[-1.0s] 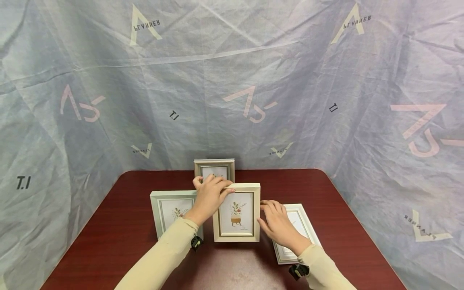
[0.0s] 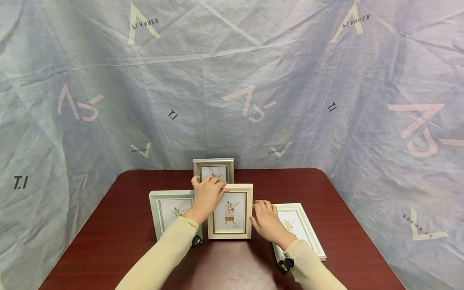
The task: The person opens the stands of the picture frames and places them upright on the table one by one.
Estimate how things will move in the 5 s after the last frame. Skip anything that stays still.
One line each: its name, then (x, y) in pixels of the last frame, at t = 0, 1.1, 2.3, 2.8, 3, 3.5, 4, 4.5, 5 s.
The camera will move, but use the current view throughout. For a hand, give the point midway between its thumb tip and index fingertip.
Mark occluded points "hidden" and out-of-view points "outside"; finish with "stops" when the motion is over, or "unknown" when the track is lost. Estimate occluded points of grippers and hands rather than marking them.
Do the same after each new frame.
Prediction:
left hand: (229, 188) (228, 187) (256, 195) (270, 211) (272, 217) (277, 232) stops
right hand: (252, 213) (250, 213) (278, 206) (294, 206) (299, 209) (306, 217) (306, 218) (306, 215) (304, 209)

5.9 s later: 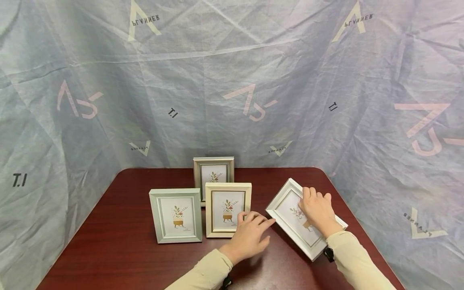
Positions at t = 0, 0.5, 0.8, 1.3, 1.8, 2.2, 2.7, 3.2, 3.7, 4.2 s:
white picture frame: (304, 218) (308, 212) (306, 206) (306, 203) (304, 204) (304, 203) (297, 208) (290, 209) stops
left hand: (274, 228) (267, 226) (265, 224) (264, 226) (264, 226) (263, 223) (264, 222) (264, 219) (264, 211) (269, 202)
right hand: (306, 199) (306, 189) (303, 186) (299, 189) (301, 195) (306, 199) (307, 202) (313, 211) (308, 218) (307, 219)

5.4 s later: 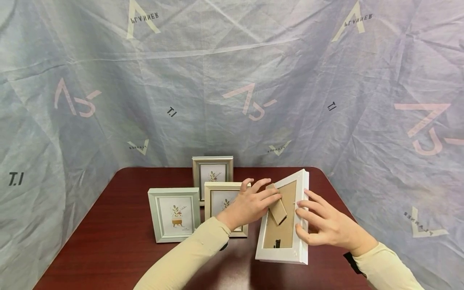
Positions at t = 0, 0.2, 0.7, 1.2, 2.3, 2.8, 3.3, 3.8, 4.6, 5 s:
white picture frame: (283, 217) (282, 217) (282, 217) (281, 217) (280, 219) (281, 217) (285, 215) (285, 207) (289, 201) (291, 200)
left hand: (275, 199) (274, 199) (270, 198) (265, 198) (264, 198) (264, 198) (261, 200) (259, 197) (263, 204) (265, 203)
right hand: (305, 224) (304, 224) (305, 223) (305, 222) (303, 223) (306, 218) (304, 208) (308, 195) (313, 192) (313, 189)

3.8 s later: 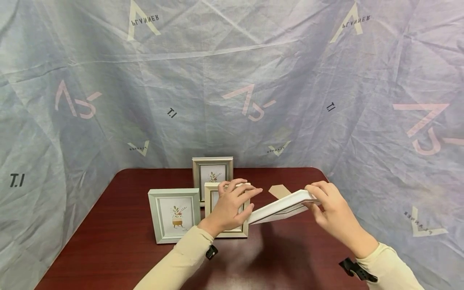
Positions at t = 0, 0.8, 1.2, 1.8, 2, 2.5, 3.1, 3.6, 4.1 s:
white picture frame: (284, 207) (289, 201) (290, 200) (287, 203) (287, 203) (284, 206) (284, 214) (283, 219) (283, 223)
left hand: (258, 198) (263, 205) (264, 203) (261, 197) (261, 197) (259, 197) (259, 205) (260, 210) (260, 215)
right hand: (307, 195) (312, 193) (312, 189) (308, 191) (308, 192) (310, 191) (307, 200) (307, 205) (307, 210)

